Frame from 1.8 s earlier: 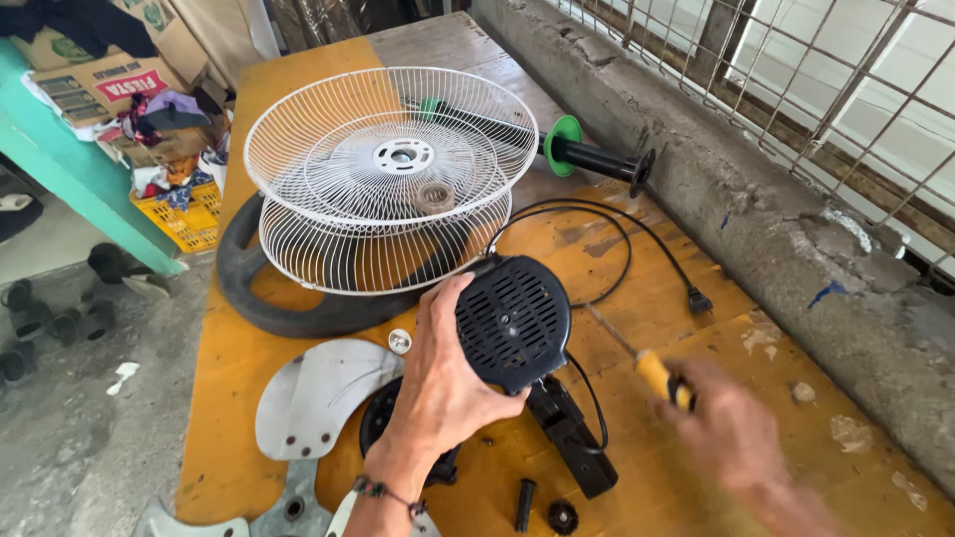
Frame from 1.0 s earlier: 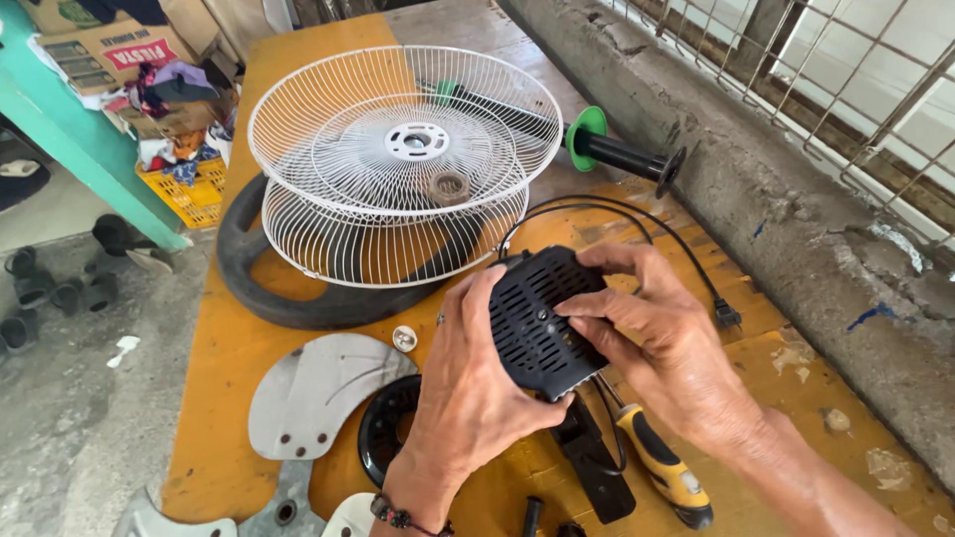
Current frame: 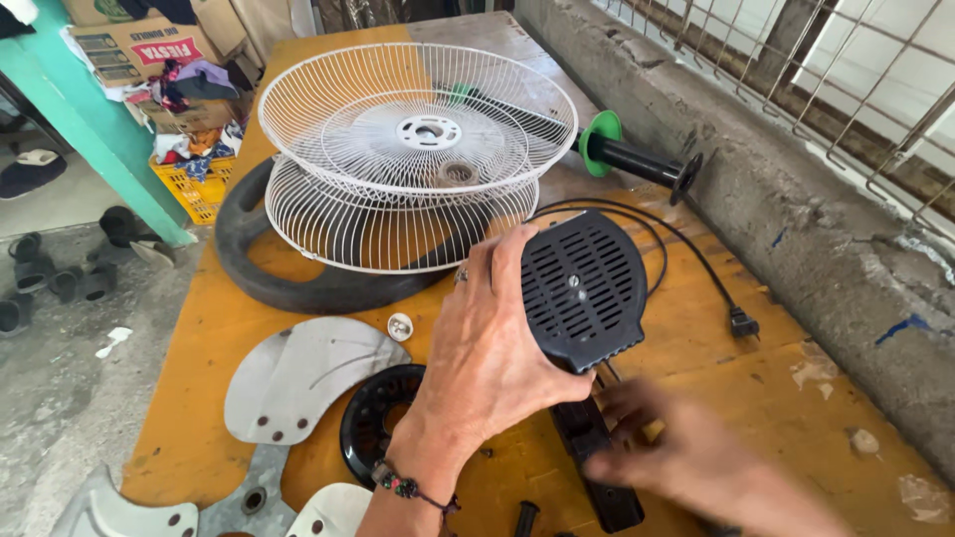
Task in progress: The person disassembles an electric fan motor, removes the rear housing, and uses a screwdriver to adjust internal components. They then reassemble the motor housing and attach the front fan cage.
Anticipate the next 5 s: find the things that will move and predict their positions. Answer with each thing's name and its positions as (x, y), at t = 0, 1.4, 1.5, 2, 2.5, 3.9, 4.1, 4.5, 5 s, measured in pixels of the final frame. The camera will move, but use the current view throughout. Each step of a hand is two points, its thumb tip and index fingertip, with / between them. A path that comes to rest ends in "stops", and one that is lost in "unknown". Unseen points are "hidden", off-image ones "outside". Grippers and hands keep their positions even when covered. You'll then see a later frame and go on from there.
black fan motor with housing: (582, 295) (505, 215) (504, 199) (508, 185) (497, 172) (486, 173) (487, 175) stops
left hand: (583, 378)/(533, 219) (511, 259)/(483, 149) (507, 242)/(482, 138) (507, 167)/(488, 116) (479, 133)/(474, 105) (472, 122)/(470, 101) (471, 133)/(472, 111) (466, 140)/(470, 115) (462, 156)/(462, 120)
right hand: (595, 463)/(604, 400) (501, 346)/(569, 303) (502, 332)/(570, 292) (519, 282)/(540, 255) (527, 255)/(522, 224) (504, 263)/(512, 227) (503, 270)/(516, 221) (502, 288)/(529, 235) (507, 292)/(534, 236)

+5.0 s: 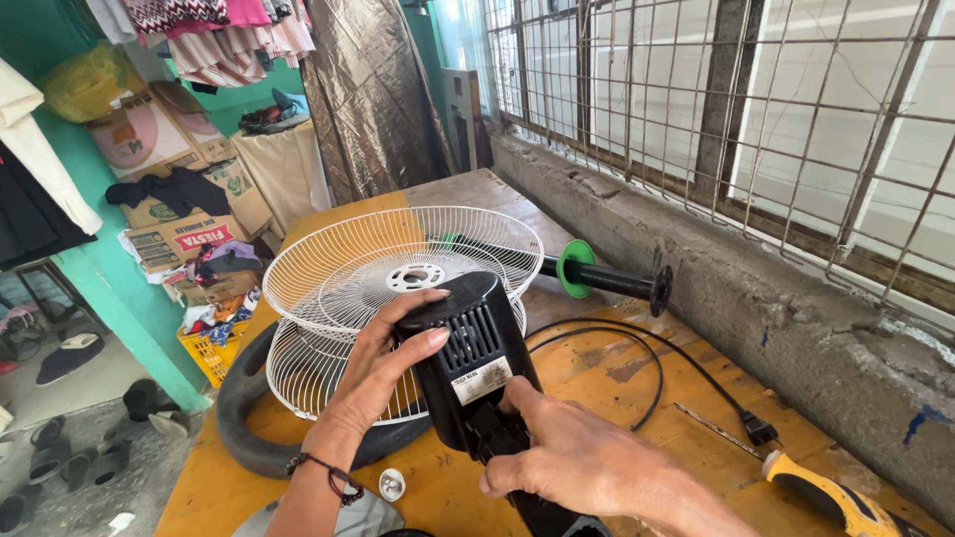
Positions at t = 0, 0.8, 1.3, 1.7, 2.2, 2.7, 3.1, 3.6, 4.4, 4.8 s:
black fan motor with housing: (469, 358) (478, 357) (508, 358) (508, 352) (519, 387) (565, 438) (554, 435) (565, 434) (558, 439) (558, 442)
yellow and black screwdriver: (800, 483) (800, 483) (800, 483) (800, 483) (800, 483) (800, 483) (816, 497) (815, 429) (733, 425) (754, 435)
left hand: (439, 338)/(442, 302) (457, 337)/(453, 300) (492, 337)/(487, 298) (490, 345)/(479, 299) (548, 431)/(503, 329) (583, 522)/(490, 362) (575, 530)/(485, 365) (581, 528)/(499, 364) outside/(497, 369) outside/(492, 370)
right hand: (484, 483)/(517, 408) (511, 494)/(532, 419) (544, 496)/(537, 428) (556, 506)/(545, 434) outside/(563, 493) outside outside/(836, 483) (870, 501)/(836, 418) (854, 515)/(739, 411) (828, 521)/(764, 425)

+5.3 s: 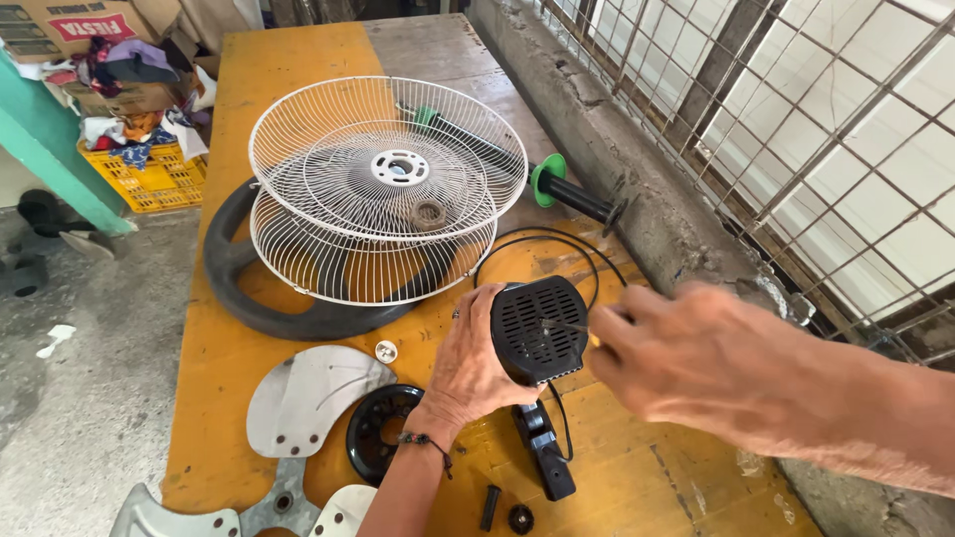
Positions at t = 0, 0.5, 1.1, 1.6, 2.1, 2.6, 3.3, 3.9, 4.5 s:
yellow and black screwdriver: (597, 337) (611, 317) (571, 325) (540, 313) (531, 336) (549, 336) (555, 332) (523, 351) (590, 310)
left hand: (537, 385)/(504, 284) (542, 378)/(506, 283) (534, 383)/(494, 285) (533, 382)/(488, 286) (531, 385)/(484, 288) (530, 388)/(487, 290) stops
right hand: (665, 369)/(649, 345) (648, 349)/(654, 307) (653, 350)/(620, 297) (622, 313)/(588, 280) (605, 322)/(617, 298) (620, 331)/(669, 352) (629, 357)/(658, 320) (614, 362)/(621, 327) (619, 310)/(642, 310)

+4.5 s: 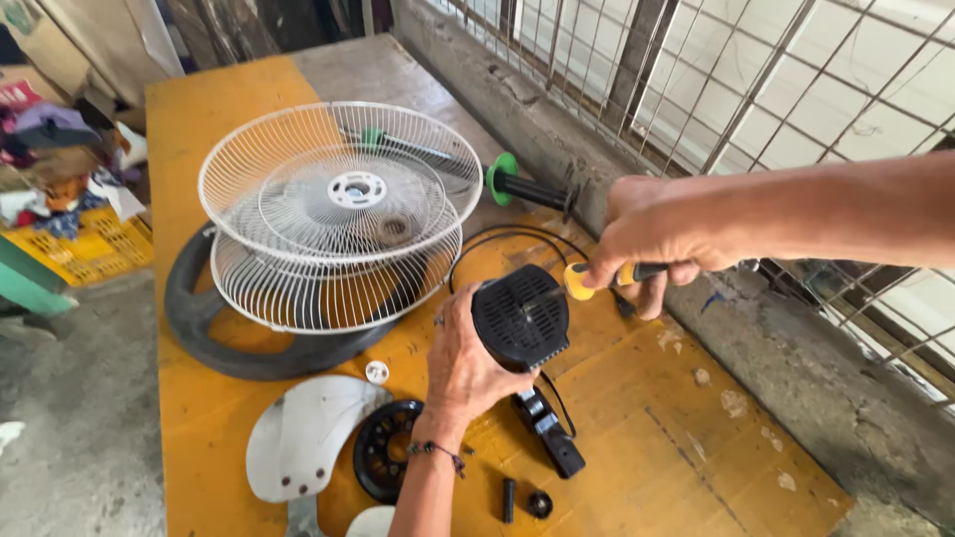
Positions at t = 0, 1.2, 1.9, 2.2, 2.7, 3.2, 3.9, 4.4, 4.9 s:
black fan motor with housing: (521, 321) (521, 323) (524, 305) (513, 312) (506, 312) (529, 310) (539, 339) (539, 332) (537, 317)
yellow and black screwdriver: (594, 277) (651, 324) (648, 352) stops
left hand: (531, 371)/(476, 284) (529, 376)/(471, 288) (532, 367)/(465, 278) (540, 370)/(460, 284) (533, 370)/(455, 312) (537, 342)/(464, 294) (516, 297)/(498, 303) (543, 291)/(520, 292) (555, 286)/(538, 296)
right hand: (603, 284)/(623, 281) (667, 327)/(661, 318) (526, 385)/(510, 370) (505, 408)/(488, 366) (524, 393)/(502, 359) (538, 368)/(526, 346) (556, 408)/(553, 342) (555, 400)/(562, 334) (551, 404)/(572, 344)

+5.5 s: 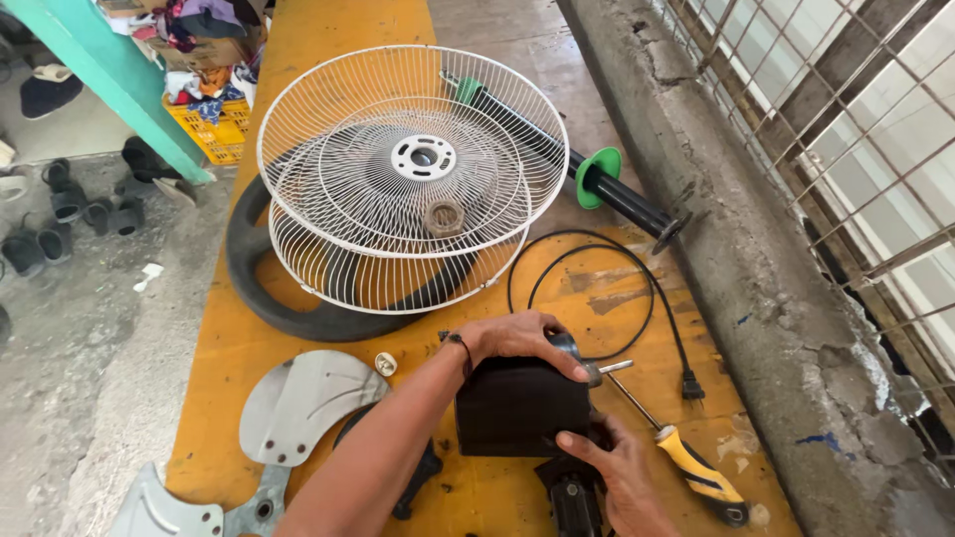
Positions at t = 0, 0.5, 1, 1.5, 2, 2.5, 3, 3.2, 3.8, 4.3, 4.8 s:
black fan motor with housing: (524, 406) (553, 374) (516, 389) (513, 418) (500, 435) (517, 466) stops
round black slotted motor cover: (388, 455) (388, 455) (388, 455) (388, 455) (388, 455) (385, 460) (448, 420) (494, 360) (517, 378) stops
left hand: (576, 376)/(568, 342) (574, 311)/(586, 295) (488, 344)/(491, 309) (496, 394)/(495, 328) (400, 418)/(379, 369) (401, 533)/(373, 432) (490, 488)/(401, 366) (482, 401)/(430, 325) (485, 408)/(447, 370) (464, 376)/(452, 352) (467, 339)/(469, 328)
right hand: (567, 434)/(571, 420) (584, 414)/(626, 374) (528, 443)/(560, 369) (524, 501)/(568, 417) (511, 516)/(579, 428) (550, 529)/(590, 401) outside/(504, 472) (541, 410)/(542, 374) (563, 353)/(559, 329) (554, 347)/(548, 335) (550, 346)/(538, 326)

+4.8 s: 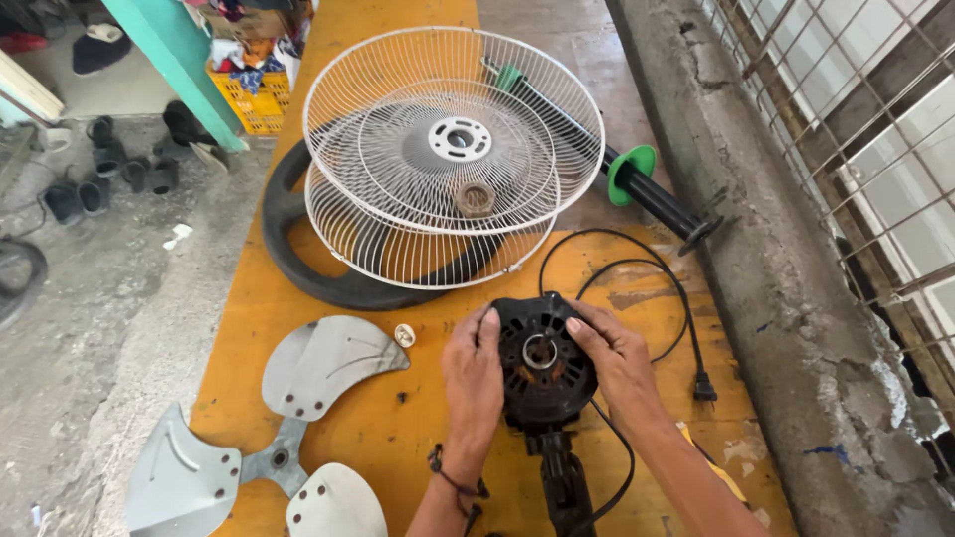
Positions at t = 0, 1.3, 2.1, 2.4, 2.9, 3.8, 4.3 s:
left hand: (492, 312)/(493, 304) (501, 328)/(496, 302) (488, 363)/(473, 340) (487, 363)/(466, 346) (487, 351)/(478, 332) (503, 311)/(512, 296) (533, 429)/(520, 317)
right hand: (573, 327)/(562, 308) (612, 322)/(588, 289) (567, 321)/(570, 306) (561, 322)/(564, 309) (560, 319)/(559, 308) (566, 314)/(547, 305) (562, 320)/(550, 312)

